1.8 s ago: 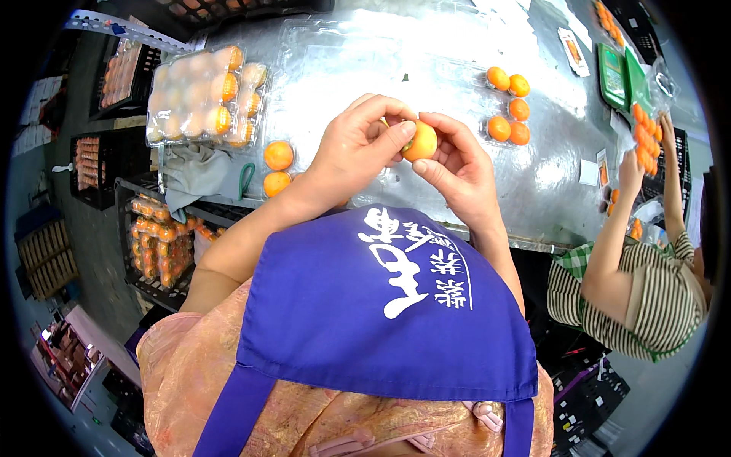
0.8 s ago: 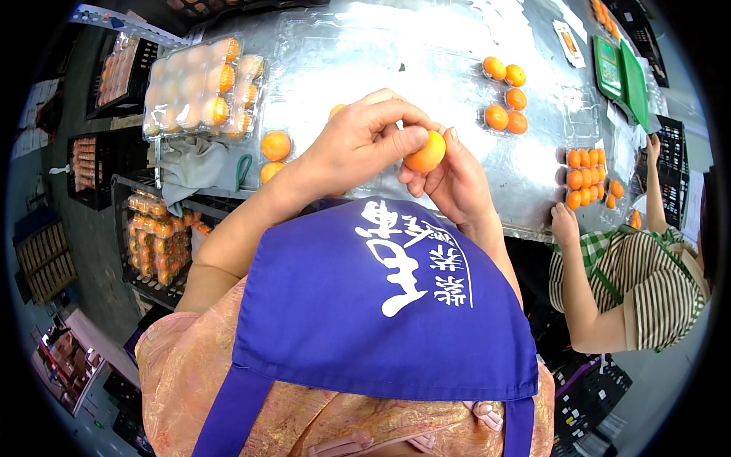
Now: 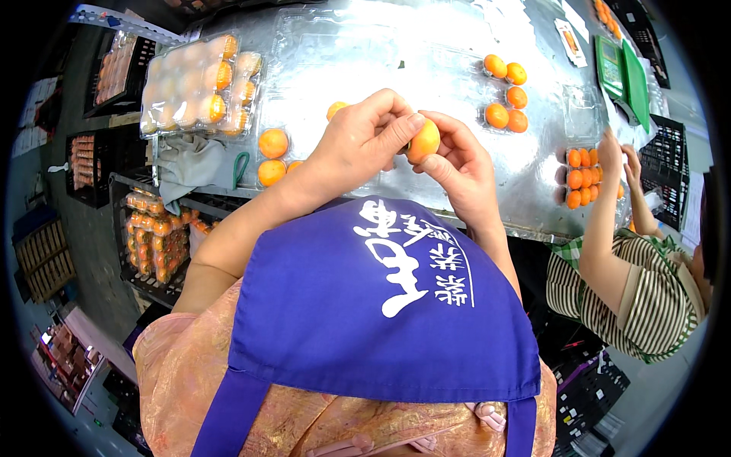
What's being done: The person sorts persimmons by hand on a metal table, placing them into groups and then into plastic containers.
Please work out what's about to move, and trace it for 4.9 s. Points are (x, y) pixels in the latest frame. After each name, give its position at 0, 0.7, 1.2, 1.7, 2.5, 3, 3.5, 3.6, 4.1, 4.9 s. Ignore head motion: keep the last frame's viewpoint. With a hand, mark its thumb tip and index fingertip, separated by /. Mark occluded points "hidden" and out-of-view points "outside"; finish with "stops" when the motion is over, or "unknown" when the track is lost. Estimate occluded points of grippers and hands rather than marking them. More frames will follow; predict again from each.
left hand: (419, 121)/(414, 130) (412, 120)/(417, 114) (416, 154)/(436, 111) (419, 165)/(445, 119) (417, 112)/(404, 139) (411, 156)/(432, 110) (410, 153)/(422, 104) (414, 155)/(425, 104) (418, 166)/(433, 115) (408, 91)/(419, 149)
right hand: (421, 159)/(422, 117) (438, 131)/(415, 119) (459, 122)/(427, 108) (459, 118)/(418, 124) (425, 155)/(425, 116) (418, 149)/(429, 111) (418, 153)/(432, 116) (425, 145)/(438, 114) (438, 103)/(425, 104) (432, 152)/(426, 104)

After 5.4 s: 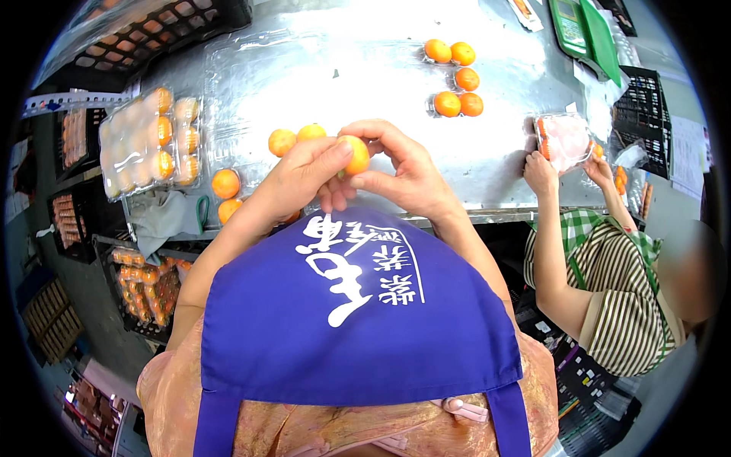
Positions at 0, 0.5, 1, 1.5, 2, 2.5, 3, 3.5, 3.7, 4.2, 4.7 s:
orange persimmon: (352, 155) (448, 76) (443, 77) (439, 60) (409, 51) stops
orange persimmon: (291, 217) (291, 217) (291, 217) (291, 217) (291, 217) (291, 217) (289, 203) (318, 176) (328, 159) (338, 130) (338, 136)
left hand: (345, 138)/(358, 169) (338, 142)/(349, 147) (337, 147)/(344, 145) (341, 149)/(344, 144) (308, 147)/(315, 136) (242, 180)/(242, 173) (246, 196)/(249, 185) (282, 151)/(326, 140) (293, 135)/(337, 126) (318, 134)/(323, 115) (320, 127)/(324, 124)
right hand: (352, 184)/(346, 132) (444, 89)/(450, 64) (449, 87)/(443, 65) (446, 69)/(440, 49) (417, 59)/(407, 41) (337, 184)/(320, 157) (302, 214)/(290, 184) (332, 203)/(327, 145) (337, 191)/(340, 126) (342, 154)/(345, 104) (361, 137)/(338, 118)

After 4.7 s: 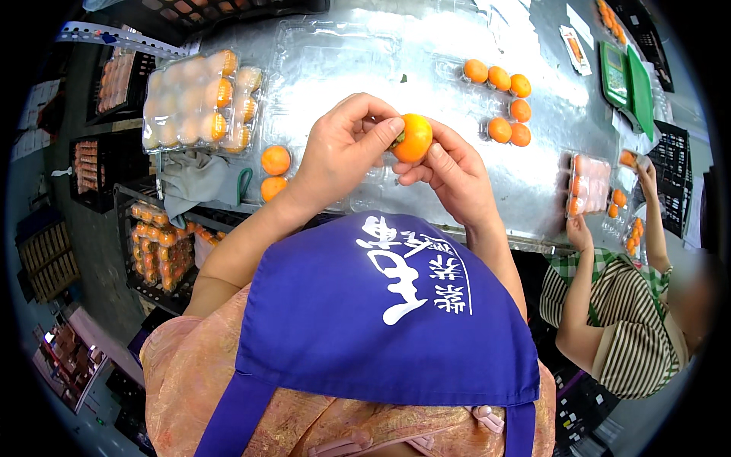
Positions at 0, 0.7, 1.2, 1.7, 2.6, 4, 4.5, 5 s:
left hand: (396, 124)/(398, 123) (404, 152)/(404, 133) (402, 132)/(401, 118) (405, 148)/(413, 120) (406, 153)/(401, 123) (409, 150)/(411, 126) (405, 157)/(420, 133) (407, 159)/(420, 147)
right hand: (432, 143)/(409, 121) (421, 160)/(422, 114) (413, 161)/(418, 115) (427, 146)/(418, 113) (420, 165)/(425, 116) (416, 170)/(426, 121) (437, 150)/(424, 117) (440, 149)/(422, 119)

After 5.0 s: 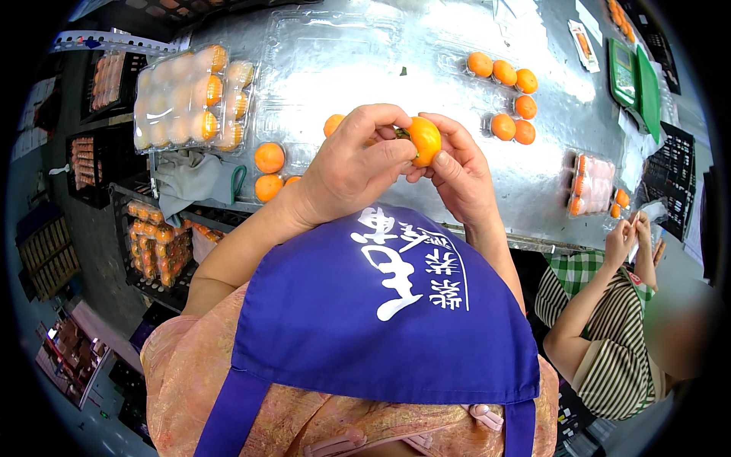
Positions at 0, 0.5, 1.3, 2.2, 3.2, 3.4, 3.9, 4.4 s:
orange persimmon: (421, 141) (421, 137) (423, 141) (497, 118) (509, 99) stops
left hand: (403, 161)/(416, 151) (401, 156)/(404, 125) (397, 158)/(408, 150) (400, 156)/(404, 140) (389, 156)/(397, 145) unknown
right hand: (438, 152)/(420, 118) (427, 160)/(429, 117) (426, 165)/(423, 113) (477, 135)/(502, 107) (500, 113)/(515, 90) (502, 116)/(511, 92) (507, 113)/(509, 93) (505, 110)/(513, 110)

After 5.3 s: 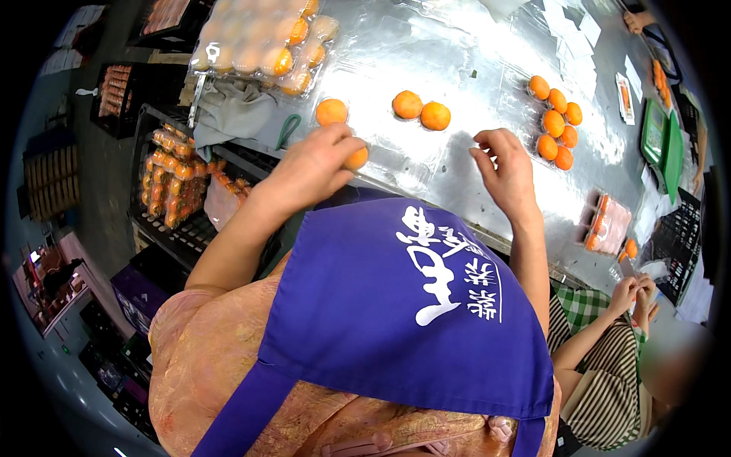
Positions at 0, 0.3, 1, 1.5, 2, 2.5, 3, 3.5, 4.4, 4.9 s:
yellow-orange persimmon: (354, 155) (354, 155) (456, 136) (486, 130) (499, 129) (505, 129) (500, 132) (508, 140) (502, 133) (507, 131)
left hand: (345, 170)/(359, 143) (347, 169)/(362, 144) (448, 160)/(453, 119) (462, 132)/(462, 124) (482, 124)/(491, 112) (479, 118)/(483, 120) (476, 111)/(484, 115) (486, 137)/(489, 130) (486, 141)/(487, 116) (483, 146)/(495, 127)
right hand: (477, 151)/(482, 143) (459, 169)/(461, 159) (458, 159)/(459, 124) (469, 156)/(491, 112) (476, 155)/(508, 116) (488, 155)/(507, 114) (484, 157)/(505, 122) (511, 147)/(501, 124) (479, 159)/(510, 122) (494, 152)/(505, 116)

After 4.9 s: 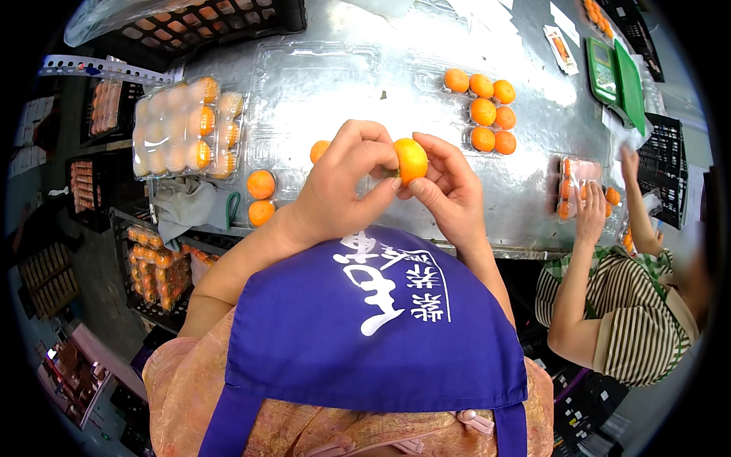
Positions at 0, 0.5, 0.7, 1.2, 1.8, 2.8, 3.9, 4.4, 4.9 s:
left hand: (395, 181)/(398, 161) (391, 181)/(399, 153) (400, 185)/(397, 141) (389, 168)/(395, 152) (392, 175)/(396, 144) (389, 171)/(395, 159) (394, 169)/(410, 149) (384, 150)/(402, 136) (390, 145)/(395, 140)
right hand: (411, 181)/(415, 137) (419, 175)/(416, 139) (417, 177)/(423, 136) (411, 176)/(416, 134) (414, 173)/(415, 137) (410, 172)/(416, 130) (426, 139)/(416, 138) (433, 155)/(435, 136) (396, 184)/(413, 139)

